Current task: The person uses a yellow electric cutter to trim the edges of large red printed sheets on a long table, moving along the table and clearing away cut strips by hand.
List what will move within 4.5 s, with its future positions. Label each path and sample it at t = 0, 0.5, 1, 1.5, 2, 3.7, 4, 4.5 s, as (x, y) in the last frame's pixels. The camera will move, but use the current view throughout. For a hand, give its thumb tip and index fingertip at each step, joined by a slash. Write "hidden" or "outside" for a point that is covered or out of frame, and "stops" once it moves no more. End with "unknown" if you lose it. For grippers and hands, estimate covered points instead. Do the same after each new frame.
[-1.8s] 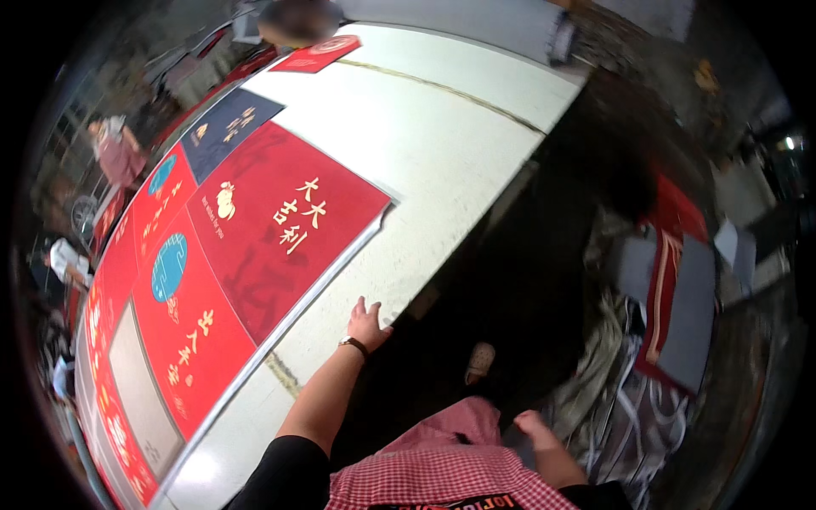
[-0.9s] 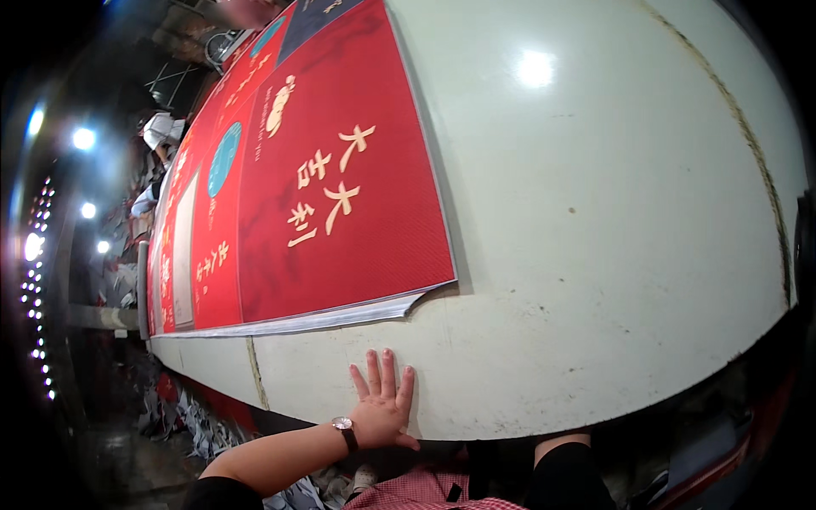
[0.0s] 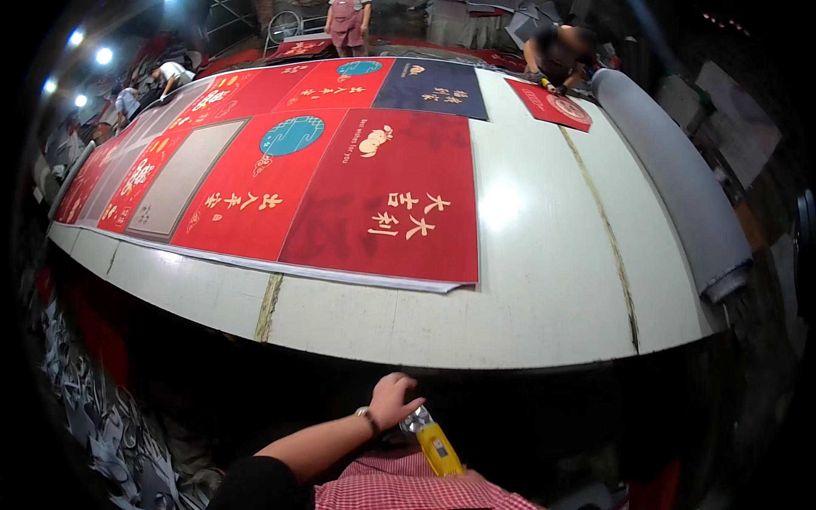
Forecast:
yellow corded electric cutter: (435, 446) (381, 407) (475, 275) (521, 259) (506, 288) (420, 272) (397, 268) (345, 261)
left hand: (421, 407)/(411, 380) (395, 433)/(386, 408) (435, 406)/(440, 390) (375, 447)/(371, 444) (383, 432)/(377, 435) (367, 434)/(359, 436) (339, 433)/(332, 433) (267, 421)/(258, 418)
right hand: (440, 467)/(438, 463) (408, 465)/(397, 435) (498, 332)/(470, 321) (557, 286)/(545, 271) (539, 303)/(529, 287) (453, 285)/(443, 267) (428, 282)/(419, 263) (372, 275)/(365, 257)

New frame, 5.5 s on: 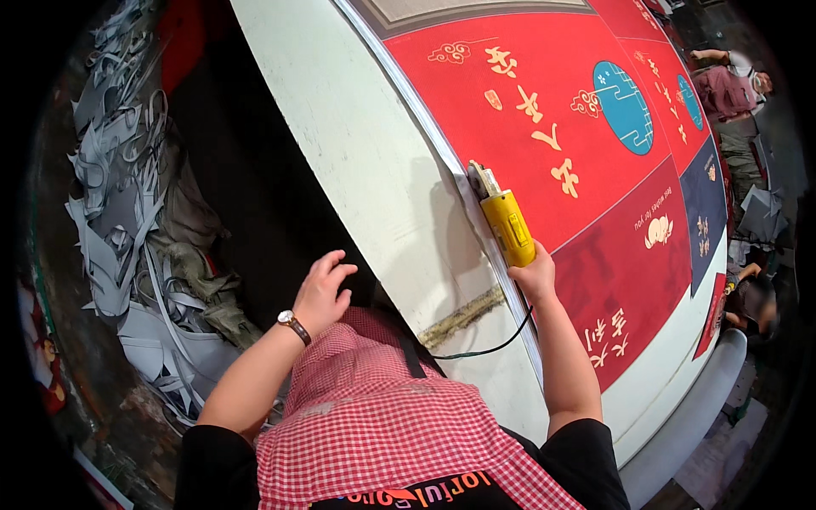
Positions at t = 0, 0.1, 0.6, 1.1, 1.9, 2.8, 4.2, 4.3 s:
yellow corded electric cutter: (504, 222) (497, 208) (458, 139) (420, 79) (380, 35) (389, 44) outside outside
left hand: (345, 292)/(351, 270) (326, 259)/(332, 238) (268, 80)/(267, 63) (280, 32)/(265, 24) (282, 34)/(267, 23) (257, 1)/outside outside outside
right hand: (511, 267)/(522, 240) (504, 254)/(515, 227) (463, 180)/(480, 158) (423, 108)/(441, 89) (374, 56)/(394, 45) (385, 58)/(405, 46) outside outside

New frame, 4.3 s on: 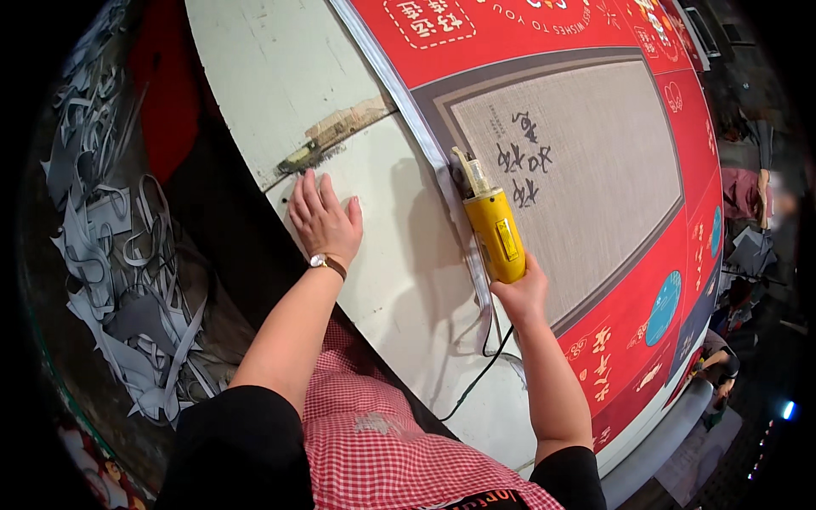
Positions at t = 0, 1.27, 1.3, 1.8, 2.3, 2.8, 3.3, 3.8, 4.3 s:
yellow corded electric cutter: (491, 223) (415, 66) (412, 63) (381, 19) outside (346, 0) (356, 0) outside outside
left hand: (350, 199)/(325, 175) (246, 23)/(236, 9) (246, 23)/(236, 9) (248, 26)/(239, 12) (252, 35)/(239, 13) outside stops
right hand: (494, 279)/(511, 248) (418, 110)/(440, 84) (416, 105)/(438, 81) (381, 51)/(404, 33) (340, 3)/outside (327, 12)/(360, 3) (340, 13)/(372, 2) outside outside

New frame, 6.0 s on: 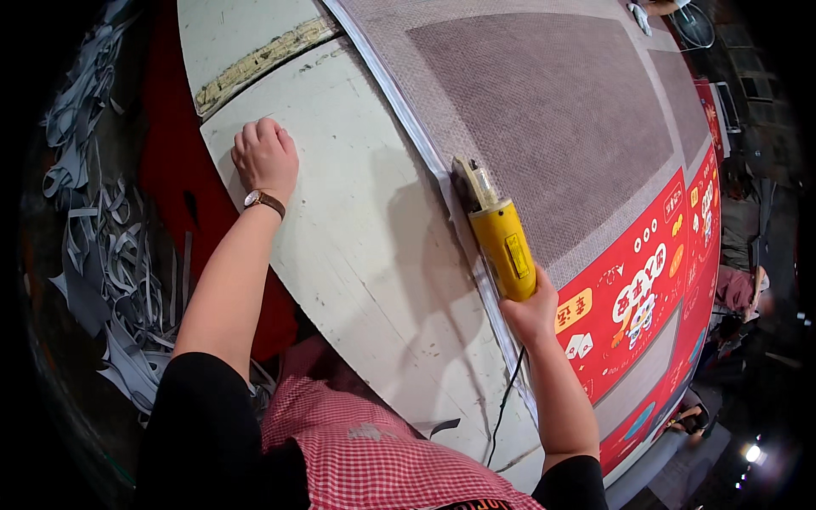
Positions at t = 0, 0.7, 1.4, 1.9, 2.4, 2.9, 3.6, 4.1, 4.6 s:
yellow corded electric cutter: (498, 237) (466, 167) (423, 93) (395, 48) (363, 8) outside outside outside outside
left hand: (279, 131)/(272, 125) (284, 134)/(276, 133) (291, 147)/(285, 143) (233, 18)/(224, 11) (225, 15)/(217, 11) (227, 18)/(218, 11) outside stops
right hand: (503, 297)/(520, 261) (474, 225)/(490, 190) (431, 146)/(449, 121) (395, 87)/(419, 67) (362, 36)/(383, 25) (340, 12)/(363, 1) outside outside outside

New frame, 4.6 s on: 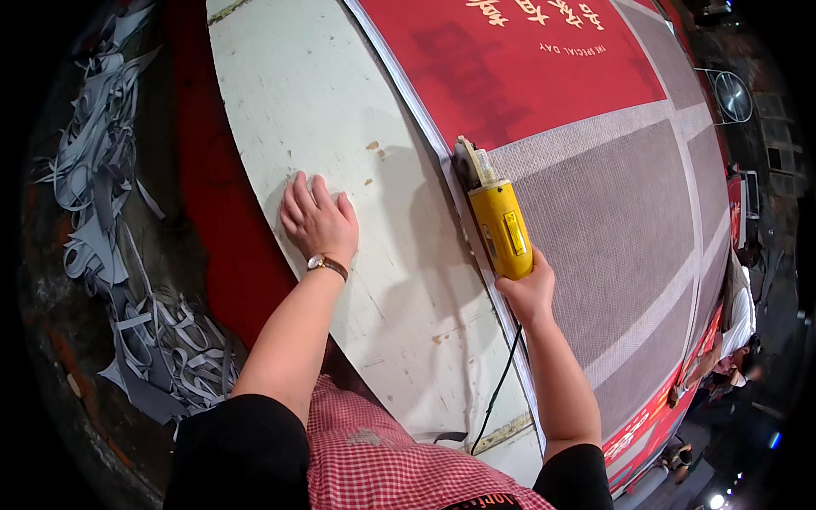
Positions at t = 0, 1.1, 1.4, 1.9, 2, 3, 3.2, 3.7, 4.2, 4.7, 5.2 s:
yellow corded electric cutter: (497, 218) (424, 83) (412, 62) (388, 26) (385, 21) outside outside outside outside outside outside
left hand: (338, 198)/(318, 178) (268, 40)/(255, 32) (267, 41)/(255, 30) (270, 45)/(257, 32) (271, 46)/(258, 32) outside outside outside outside outside outside
right hand: (500, 276)/(515, 245) (428, 130)/(449, 107) (414, 101)/(435, 82) (384, 55)/(407, 43) (381, 48)/(403, 37) outside outside outside outside outside outside

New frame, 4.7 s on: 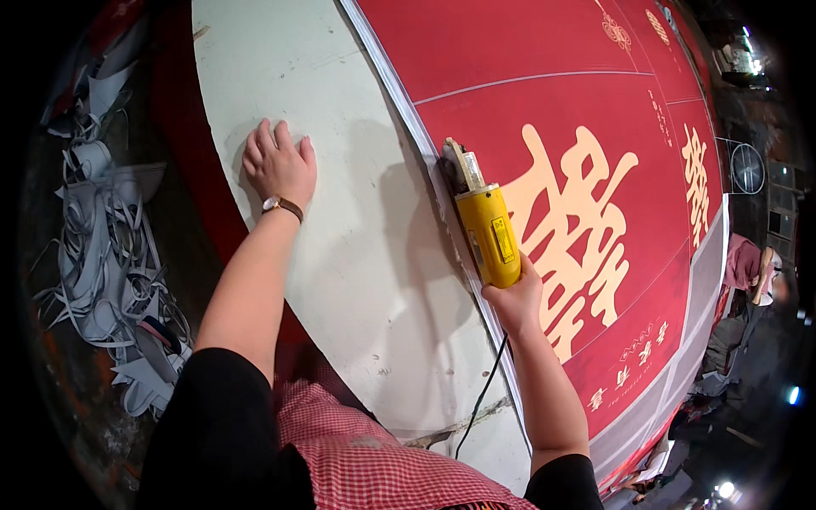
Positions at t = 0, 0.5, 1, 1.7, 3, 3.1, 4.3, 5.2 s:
yellow corded electric cutter: (485, 223) (457, 162) (421, 96) (387, 28) outside outside outside outside
left hand: (301, 143)/(282, 125) (307, 150)/(287, 130) (305, 164)/(283, 130) (252, 10)/(245, 0) outside outside outside outside
right hand: (487, 285)/(502, 251) (460, 223)/(478, 192) (424, 147)/(446, 124) (382, 58)/(406, 44) outside outside outside outside

